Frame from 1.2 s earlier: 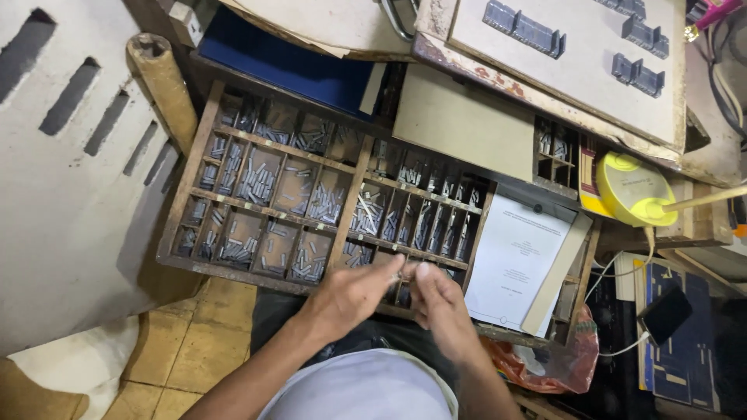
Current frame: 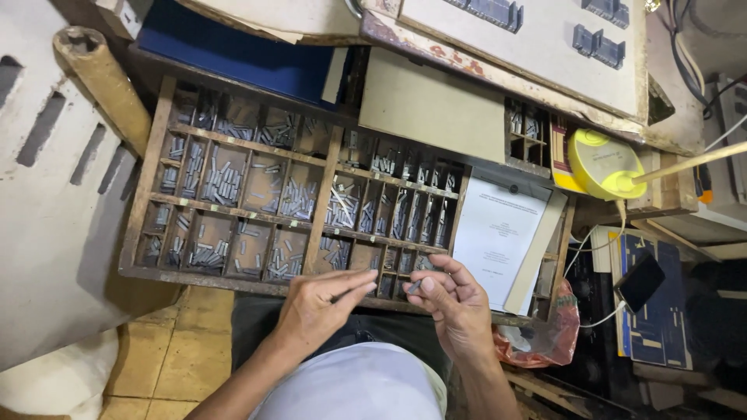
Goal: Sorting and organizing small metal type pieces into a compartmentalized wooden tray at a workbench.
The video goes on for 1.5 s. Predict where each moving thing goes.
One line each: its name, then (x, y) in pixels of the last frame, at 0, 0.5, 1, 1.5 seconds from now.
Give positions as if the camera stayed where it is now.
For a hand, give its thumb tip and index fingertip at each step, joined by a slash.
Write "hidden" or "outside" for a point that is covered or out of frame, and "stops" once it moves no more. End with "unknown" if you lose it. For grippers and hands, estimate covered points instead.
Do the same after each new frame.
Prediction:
small bunch of metal type pieces: (416, 288) (380, 293) (375, 291) (369, 288)
right hand: (426, 283)/(429, 260) (391, 283)/(394, 275) (392, 289)/(386, 276) (392, 301)/(380, 289)

